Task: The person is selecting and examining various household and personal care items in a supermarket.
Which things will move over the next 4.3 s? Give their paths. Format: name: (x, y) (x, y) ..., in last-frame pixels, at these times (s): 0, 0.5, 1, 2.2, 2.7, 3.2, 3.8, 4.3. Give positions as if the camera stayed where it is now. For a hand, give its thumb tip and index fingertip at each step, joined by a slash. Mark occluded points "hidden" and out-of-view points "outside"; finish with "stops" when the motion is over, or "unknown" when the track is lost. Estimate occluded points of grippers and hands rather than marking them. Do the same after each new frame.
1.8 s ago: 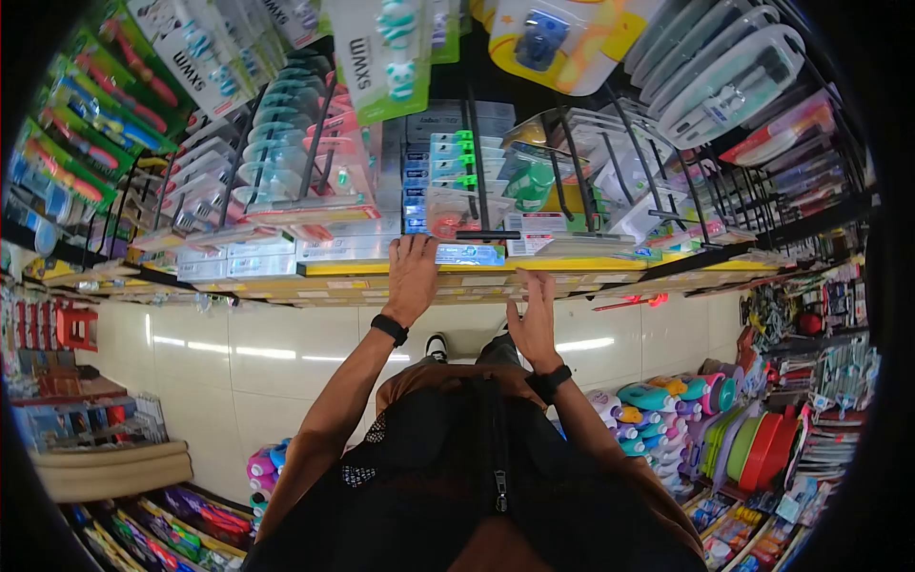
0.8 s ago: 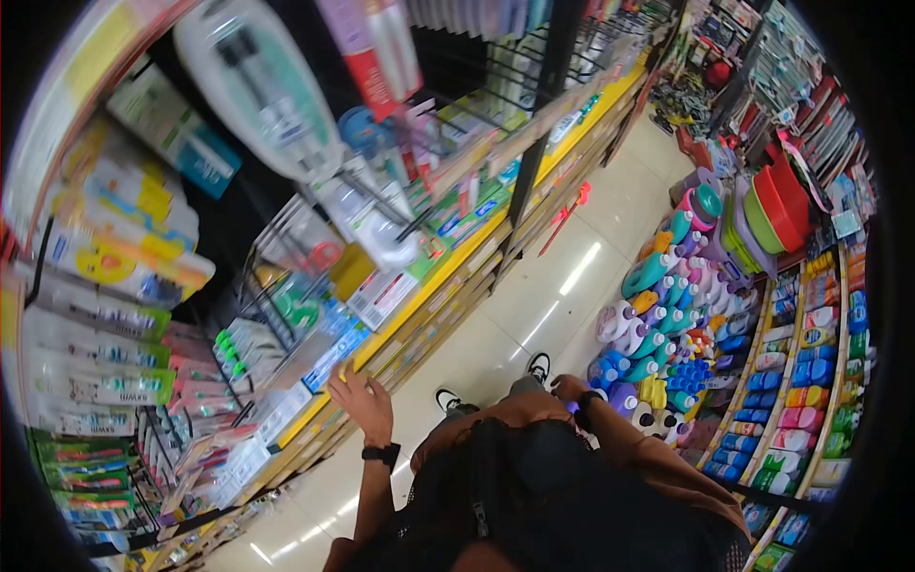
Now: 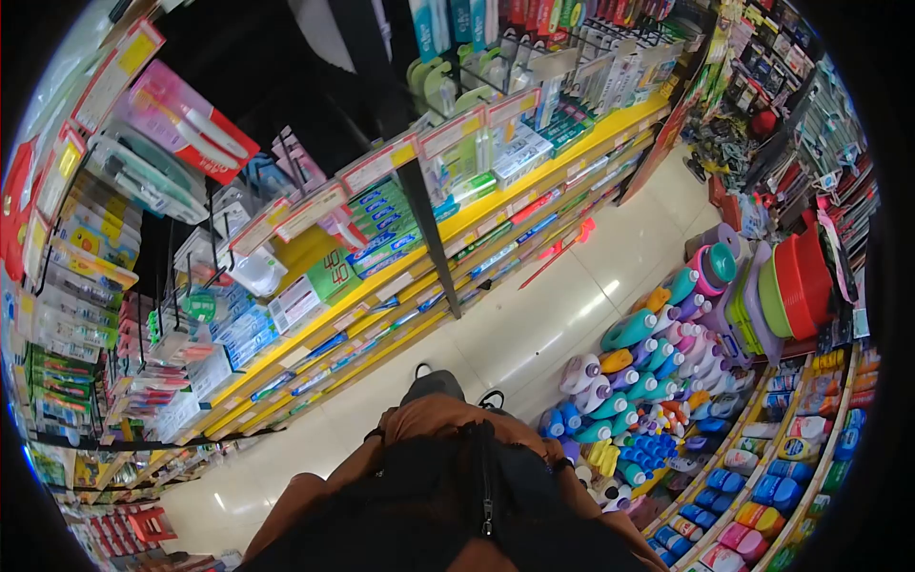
left hand: (405, 422)/(399, 421) (453, 383)/(447, 379) (501, 291)/(503, 287) (534, 170)/(517, 159) (532, 177)/(516, 159) (536, 175)/(522, 155) (533, 183)/(519, 156) (529, 183)/(520, 159)
right hand: (530, 439)/(531, 440) (546, 418)/(546, 417) (577, 382)/(575, 380) (641, 273)/(636, 277) (637, 264)/(634, 273) (636, 289)/(637, 288) (627, 266)/(622, 270) (637, 276)/(633, 275)

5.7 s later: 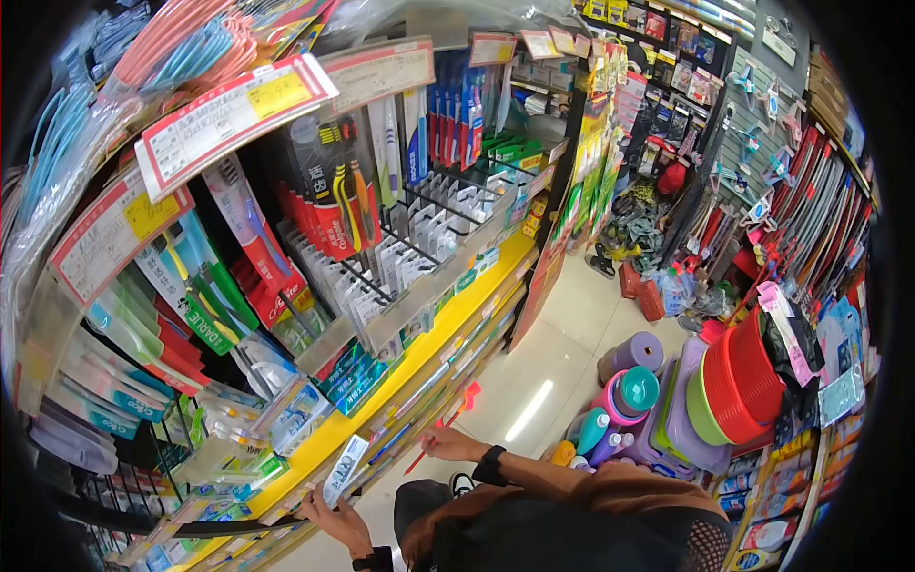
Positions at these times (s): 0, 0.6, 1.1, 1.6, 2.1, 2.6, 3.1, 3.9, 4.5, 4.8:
white toothpaste box: (345, 470) (379, 460) (392, 434) (385, 386) stops
left hand: (339, 499)/(318, 482) (362, 489)/(345, 473) (370, 457)/(349, 439) (374, 410)/(352, 400) (369, 414)/(362, 395) (332, 465)/(306, 451) (310, 495)/(290, 479) (307, 453)/(285, 430) (301, 441)/(284, 421) (299, 441)/(285, 424)
right hand: (421, 443)/(408, 431) (403, 453)/(382, 431) (422, 426)/(408, 401) (464, 434)/(458, 409) (464, 447)/(458, 426) (460, 453)/(451, 434) (453, 456)/(444, 438) (455, 462)/(445, 446) stops

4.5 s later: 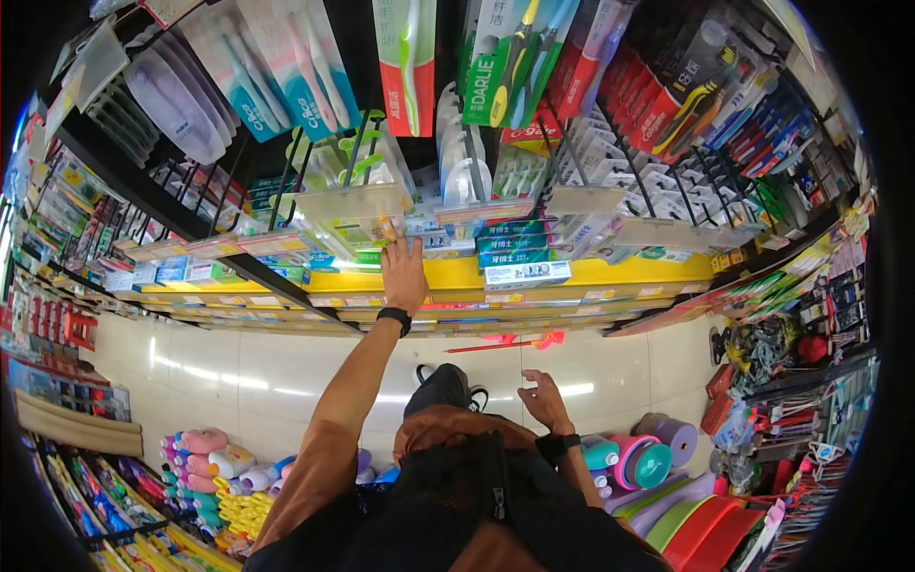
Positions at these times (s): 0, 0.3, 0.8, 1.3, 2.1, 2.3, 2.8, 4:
white toothpaste box: (528, 273) (528, 273) (528, 273) (528, 273) (528, 273) (528, 273) (528, 273) (515, 289)
white toothpaste box: (437, 245) (439, 254) (437, 283) (455, 355) (443, 282) (437, 264) (433, 250) (427, 242)
left hand: (414, 263)/(415, 235) (411, 261)/(412, 238) (417, 300)/(411, 282) (431, 364)/(429, 342) (418, 302)/(417, 278) (413, 280)/(410, 255) (418, 278)/(419, 246) (456, 334)/(451, 299)
right hand: (518, 388)/(523, 370) (515, 386)/(520, 368) (511, 382)/(515, 363) (496, 374)/(496, 329) (522, 365)/(541, 328) (528, 373)/(541, 339) (538, 340)/(556, 306) (541, 306)/(552, 285)

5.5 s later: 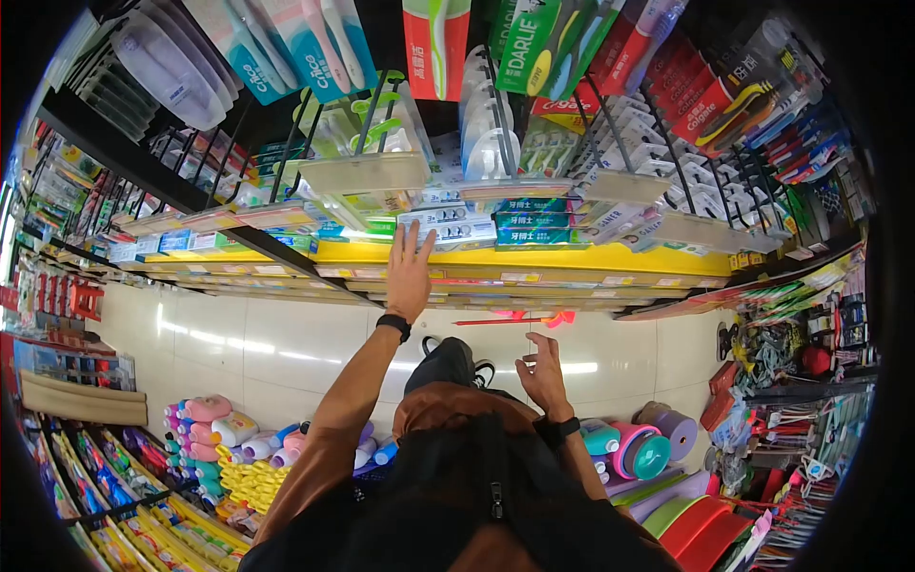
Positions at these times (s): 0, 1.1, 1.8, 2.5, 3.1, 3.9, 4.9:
teal and green toothpaste box: (536, 237) (536, 237) (536, 237) (536, 237) (547, 257) (607, 341) (627, 253)
left hand: (419, 264)/(434, 229) (416, 251)/(439, 215) (413, 253)/(438, 215) (471, 278)/(478, 243) (507, 272)/(515, 244) (575, 342)/(591, 316) (628, 301)/(625, 272)
right hand: (519, 360)/(530, 331) (495, 361)/(510, 337) (493, 381)/(514, 363) (572, 277)/(595, 243) (579, 263)/(582, 240) (635, 353)/(645, 330) (655, 261)/(665, 239)

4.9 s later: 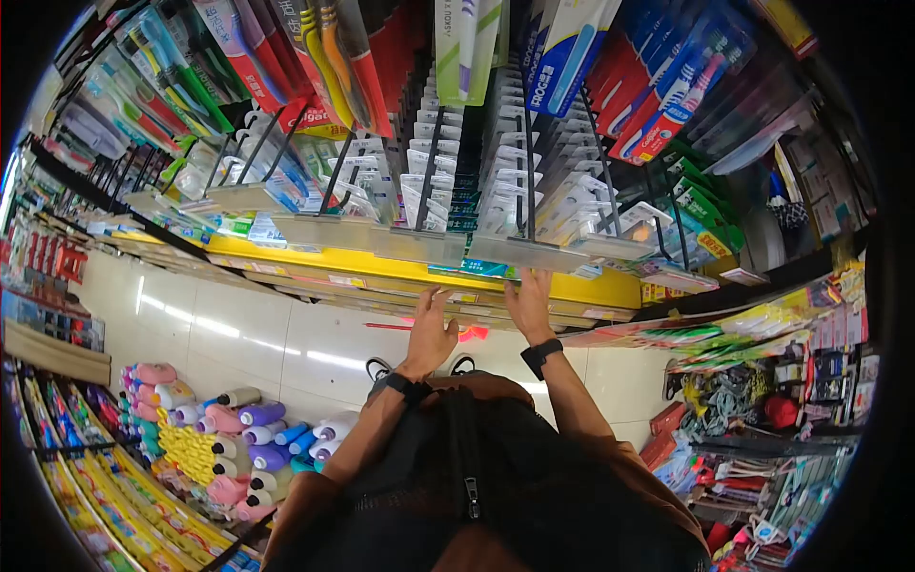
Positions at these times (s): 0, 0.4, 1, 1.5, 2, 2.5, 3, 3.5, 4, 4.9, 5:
blue and white Crico toothpaste box: hidden hidden (574, 278) (575, 307) (449, 323) (362, 266) (356, 246) (363, 249) (355, 301) (585, 297) hidden
left hand: (452, 319)/(448, 287) (469, 330)/(468, 304) (457, 327)/(464, 315) (439, 330)/(446, 311) (421, 334)/(424, 284) (339, 276)/(329, 249) (335, 260)/(336, 233) (336, 257)/(333, 230) (332, 305)/(328, 281) (424, 304)/(428, 270) (428, 299)/(431, 274)
right hand: (507, 279)/(518, 255) (568, 278)/(584, 258) (569, 283)/(592, 261) (578, 322)/(599, 311) (464, 353)/(488, 333) (385, 286)/(391, 254) (404, 302)/(408, 270) (408, 298)/(412, 267) (390, 314)/(394, 267) (582, 304)/(598, 285) (576, 288)/(587, 276)

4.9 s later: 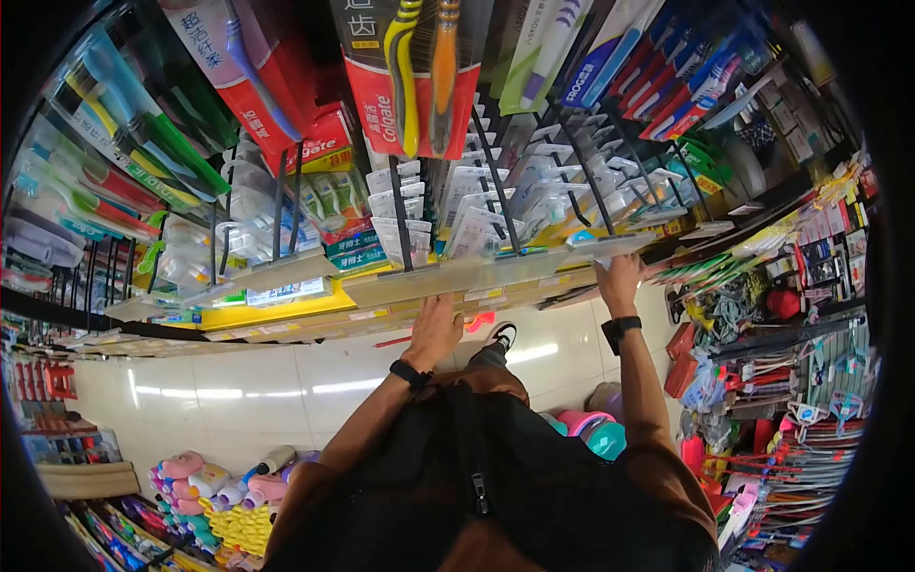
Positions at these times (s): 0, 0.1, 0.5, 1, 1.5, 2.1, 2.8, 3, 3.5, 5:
teal and green toothpaste box: (503, 258) (503, 258) (503, 258) (499, 273) (406, 319) (386, 276) (372, 274) stops
left hand: (461, 312)/(454, 278) (463, 307)/(457, 281) (471, 285)/(466, 275) (467, 294)/(462, 285) (363, 334)/(356, 312) (358, 305)/(350, 275) (403, 298)/(380, 267) (398, 310)/(376, 280) (397, 421)/(392, 420) (354, 489)/(356, 486)
right hand: (600, 264)/(609, 243) (588, 250)/(594, 237) (565, 239)/(570, 228) (533, 279)/(537, 258) (444, 319)/(437, 295) (419, 281)/(427, 266) (429, 287)/(433, 271) (417, 283)/(419, 274) (403, 306)/(385, 286) (372, 340)/(356, 307)

